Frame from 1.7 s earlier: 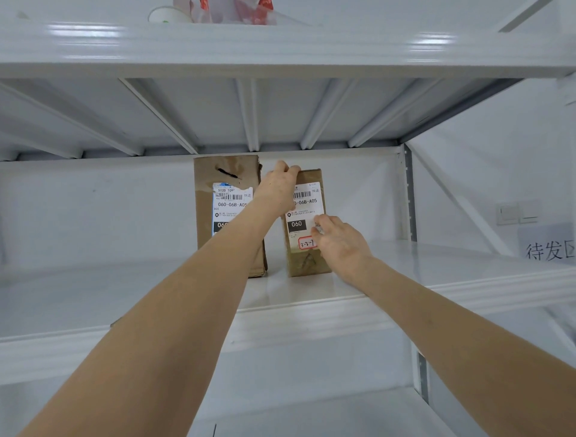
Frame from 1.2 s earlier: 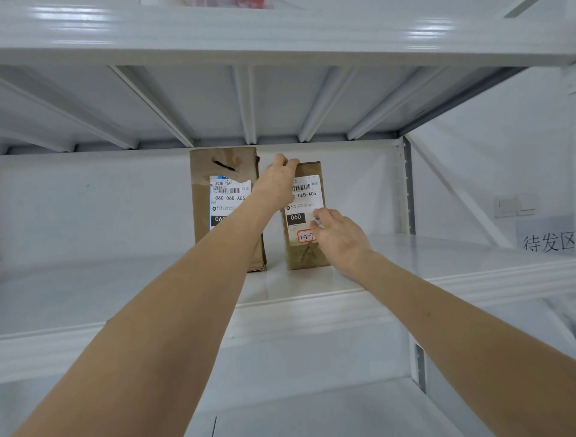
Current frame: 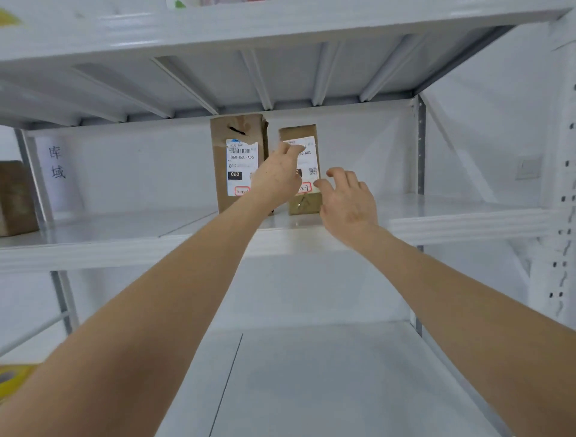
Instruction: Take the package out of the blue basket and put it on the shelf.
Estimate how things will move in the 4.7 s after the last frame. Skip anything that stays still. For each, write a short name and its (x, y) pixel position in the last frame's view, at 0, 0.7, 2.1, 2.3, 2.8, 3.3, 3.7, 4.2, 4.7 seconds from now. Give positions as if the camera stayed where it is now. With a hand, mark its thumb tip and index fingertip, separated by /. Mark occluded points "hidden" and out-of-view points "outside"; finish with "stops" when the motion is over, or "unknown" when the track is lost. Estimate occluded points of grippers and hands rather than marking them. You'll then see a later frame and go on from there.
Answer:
small flat cardboard box with 010 label: hidden outside outside outside outside outside outside (459, 370) (450, 241)
left hand: (294, 173)/(298, 145) outside outside outside outside outside (372, 427)/(361, 399) (390, 361)/(371, 321) (378, 247)/(370, 215)
right hand: (329, 203)/(322, 182) outside outside outside outside outside outside (425, 376)/(418, 366) (425, 269)/(423, 260)

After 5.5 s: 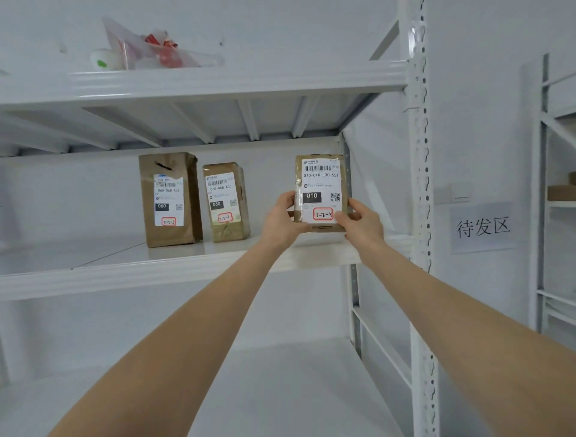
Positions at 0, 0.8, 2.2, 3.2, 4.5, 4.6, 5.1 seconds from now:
small flat cardboard box with 010 label: (320, 193) (344, 218) (336, 224) (339, 219) stops
left hand: (315, 227)/(299, 195) (350, 228)/(341, 215) (326, 222)/(331, 215) (318, 250)/(328, 235) outside outside outside
right hand: (337, 212)/(341, 197) (365, 220)/(368, 208) (360, 222)/(354, 217) (359, 243)/(352, 226) outside outside outside

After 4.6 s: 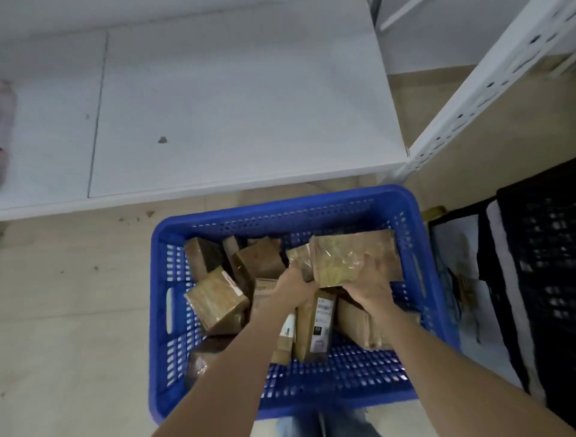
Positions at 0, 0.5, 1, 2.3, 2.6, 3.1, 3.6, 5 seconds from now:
large yellow-taped cardboard box with 010 label: (355, 258) (348, 262) (288, 250) hidden hidden hidden hidden hidden
left hand: (317, 283)/(298, 264) (328, 259)/(308, 248) (237, 214)/(229, 230) unknown
right hand: (342, 281)/(363, 257) (359, 249)/(392, 237) (341, 214)/(351, 228) unknown

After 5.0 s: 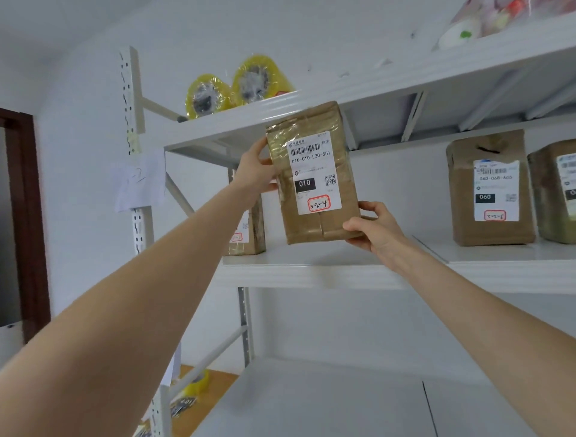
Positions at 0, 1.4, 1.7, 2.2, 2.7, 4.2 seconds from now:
large yellow-taped cardboard box with 010 label: (314, 174) (310, 194) (330, 199) (350, 200) (362, 190) (368, 204)
left hand: (285, 173)/(272, 140) (290, 195)/(282, 166) (307, 201)/(302, 170) (328, 202)/(325, 182) (339, 190)/(334, 173) (349, 209)/(339, 200)
right hand: (343, 224)/(354, 206) (332, 235)/(341, 218) (353, 243)/(362, 225) (375, 246)/(379, 226) (388, 234)/(394, 214) (390, 240)/(397, 237)

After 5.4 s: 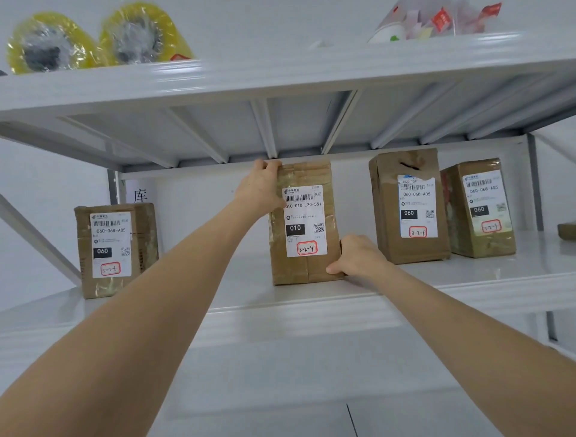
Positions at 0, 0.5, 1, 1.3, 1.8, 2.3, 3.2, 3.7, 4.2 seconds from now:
large yellow-taped cardboard box with 010 label: (304, 222) (305, 222) (303, 223) (304, 223) (304, 222) (303, 221) (296, 235) stops
left hand: (284, 204)/(278, 164) (287, 208)/(279, 170) (283, 209)/(279, 174) (284, 209)/(280, 174) (283, 209)/(280, 174) (284, 211)/(277, 169) (495, 278)/(499, 251) outside outside
right hand: (327, 272)/(338, 258) (334, 257)/(324, 210) (333, 255)/(323, 213) (335, 249)/(323, 213) (332, 250)/(323, 215) (334, 251)/(324, 212) (505, 321)/(504, 283) outside outside

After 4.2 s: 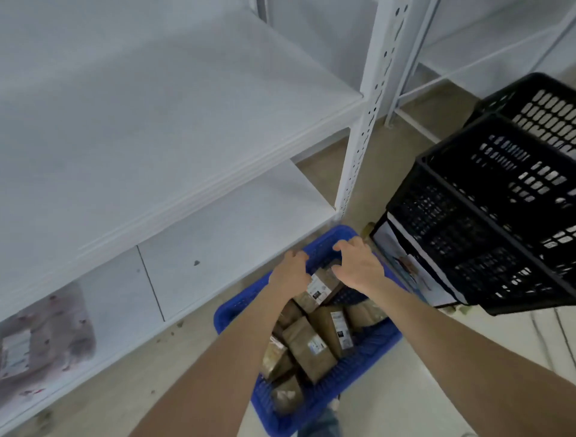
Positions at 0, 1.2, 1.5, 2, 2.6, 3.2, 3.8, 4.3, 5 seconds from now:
long cardboard box with label on its narrow side: (367, 313) (358, 288) (326, 267) (296, 234) (241, 238) (183, 178) (135, 71) (66, 59) hidden
left hand: (305, 273)/(306, 257) (342, 309)/(334, 310) (319, 276)/(301, 286) (251, 236)/(243, 259) (147, 223)/(157, 219) (169, 177)/(157, 159) outside unknown
right hand: (335, 264)/(335, 245) (356, 299)/(380, 292) (338, 277)/(350, 263) (327, 249)/(317, 249) (297, 210)/(281, 241) (239, 212)/(227, 205) (225, 179)/(188, 147) (227, 192)/(197, 162) (211, 35)/(256, 35)

